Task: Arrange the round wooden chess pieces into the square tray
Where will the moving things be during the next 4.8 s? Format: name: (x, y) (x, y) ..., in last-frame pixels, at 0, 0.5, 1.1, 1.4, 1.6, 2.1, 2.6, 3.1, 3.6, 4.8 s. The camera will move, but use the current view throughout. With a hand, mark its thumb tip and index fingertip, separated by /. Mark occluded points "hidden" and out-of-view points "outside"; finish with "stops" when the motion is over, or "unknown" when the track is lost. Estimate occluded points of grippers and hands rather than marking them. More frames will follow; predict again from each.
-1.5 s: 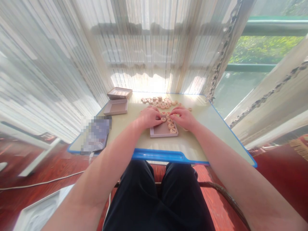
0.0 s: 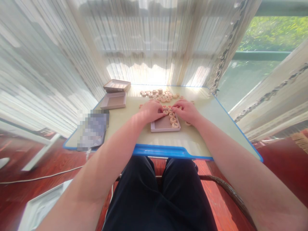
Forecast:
left hand: (166, 113)/(162, 114) (166, 114)/(161, 114) (163, 112)/(162, 112) (158, 101)/(157, 99) (153, 97)/(154, 101) (147, 100)/(151, 98) (148, 100)/(153, 99) (148, 103)/(152, 102) (152, 101)/(156, 102) (153, 103)/(157, 104)
right hand: (173, 108)/(172, 109) (174, 107)/(173, 108) (176, 107)/(174, 108) (182, 105)/(181, 101) (181, 107)/(181, 104) (183, 106)/(178, 105) (161, 98)/(160, 102) (165, 98)/(162, 103) (165, 99)/(162, 101) (168, 101)/(165, 101)

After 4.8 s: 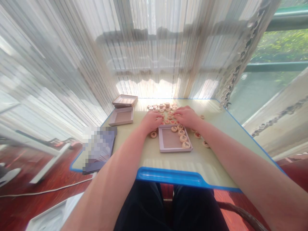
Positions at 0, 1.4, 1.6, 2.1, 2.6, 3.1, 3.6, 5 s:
round wooden chess piece: hidden hidden hidden (160, 117) (160, 115) (163, 116) (166, 123) (167, 123)
round wooden chess piece: hidden hidden (178, 114) (178, 114) (181, 112) (183, 119) (183, 123) (184, 124)
left hand: (161, 118)/(165, 118) (160, 116)/(163, 114) (160, 116)/(163, 113) (159, 116)/(162, 113) (160, 116)/(162, 112) (170, 117)/(169, 116) (173, 124)/(173, 120) (175, 127)/(173, 119)
right hand: (176, 115)/(173, 115) (179, 115)/(175, 115) (177, 115)/(175, 116) (178, 114)/(177, 114) (180, 113)/(181, 113) (178, 121)/(179, 117) (177, 124)/(178, 121) (176, 126)/(176, 123)

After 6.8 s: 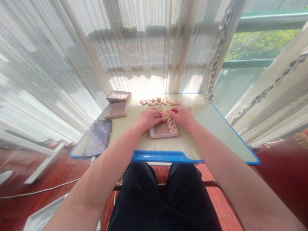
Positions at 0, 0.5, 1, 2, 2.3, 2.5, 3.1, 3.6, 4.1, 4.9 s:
left hand: (163, 119)/(162, 117) (164, 119)/(163, 117) (164, 119)/(163, 117) (163, 119)/(163, 118) (162, 120)/(161, 118) (161, 119)/(160, 118) (160, 119)/(160, 118) (160, 119)/(161, 119) (151, 111)/(155, 110) (143, 108)/(146, 105)
right hand: (169, 111)/(169, 114) (170, 115)/(169, 115) (172, 115)/(168, 114) (172, 115)/(168, 116) (173, 115)/(168, 115) (173, 115)/(168, 116) (174, 114)/(168, 115) (173, 115)/(169, 115) (176, 111)/(172, 111) (155, 109)/(152, 110)

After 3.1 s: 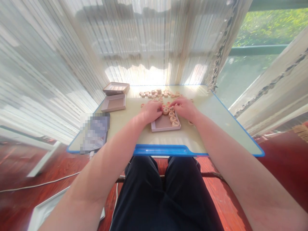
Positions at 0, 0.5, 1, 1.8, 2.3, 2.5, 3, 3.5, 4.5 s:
left hand: (161, 112)/(161, 111) (161, 112)/(162, 112) (151, 103)/(156, 102) (142, 100)/(145, 98) (140, 103)/(143, 96) (139, 102)/(140, 94) (145, 97)/(143, 94) (141, 100)/(142, 98) (142, 99)/(143, 95)
right hand: (176, 107)/(170, 107) (175, 107)/(170, 108) (178, 104)/(174, 103) (155, 101)/(153, 102) (158, 95)/(156, 90) (159, 94)/(156, 93) (158, 95)/(156, 97) (160, 98)/(158, 98) (162, 98)/(160, 98)

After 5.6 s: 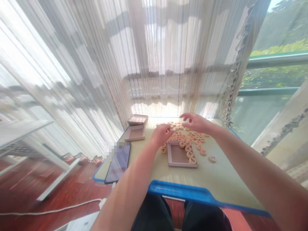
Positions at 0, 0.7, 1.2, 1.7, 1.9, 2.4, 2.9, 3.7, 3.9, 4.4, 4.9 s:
round wooden chess piece: (169, 131) (175, 147) (177, 150) (178, 150) (178, 151) (180, 150) stops
left hand: (173, 131)/(171, 129) (177, 151)/(177, 149) (174, 150)/(176, 151) (177, 151)/(177, 150) (177, 151)/(178, 151) (180, 151)/(178, 151) (181, 151)/(181, 151) (182, 151)/(181, 150) (181, 151)/(180, 149) (166, 135)/(169, 133) (163, 129)/(168, 129)
right hand: (183, 123)/(180, 118) (189, 133)/(186, 132) (188, 135)/(185, 135) (189, 135)/(183, 130) (189, 135)/(184, 128) (189, 136)/(185, 128) (188, 136)/(184, 131) (188, 136)/(184, 136) (188, 136)/(183, 135) (188, 136)/(185, 136) (192, 135)/(187, 134)

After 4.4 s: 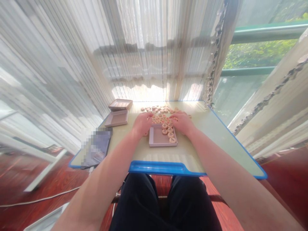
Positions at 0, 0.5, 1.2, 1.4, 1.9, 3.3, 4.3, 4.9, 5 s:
round wooden chess piece: hidden hidden hidden hidden hidden (150, 116) (160, 121) (160, 127) (160, 127)
round wooden chess piece: hidden hidden hidden hidden hidden (177, 119) (168, 122) (168, 127) (168, 128)
left hand: (150, 118)/(154, 116) (147, 113)/(152, 113) (150, 121)/(153, 118) (152, 121)/(152, 117) (149, 117)/(151, 114) (149, 118)/(151, 116) (163, 121)/(163, 119) (158, 127)/(162, 129) (159, 127)/(162, 129)
right hand: (172, 119)/(169, 119) (176, 118)/(172, 117) (178, 120)/(174, 117) (178, 120)/(174, 117) (178, 119)/(175, 117) (176, 119)/(175, 119) (164, 124)/(164, 121) (166, 132)/(166, 130) (166, 132)/(166, 130)

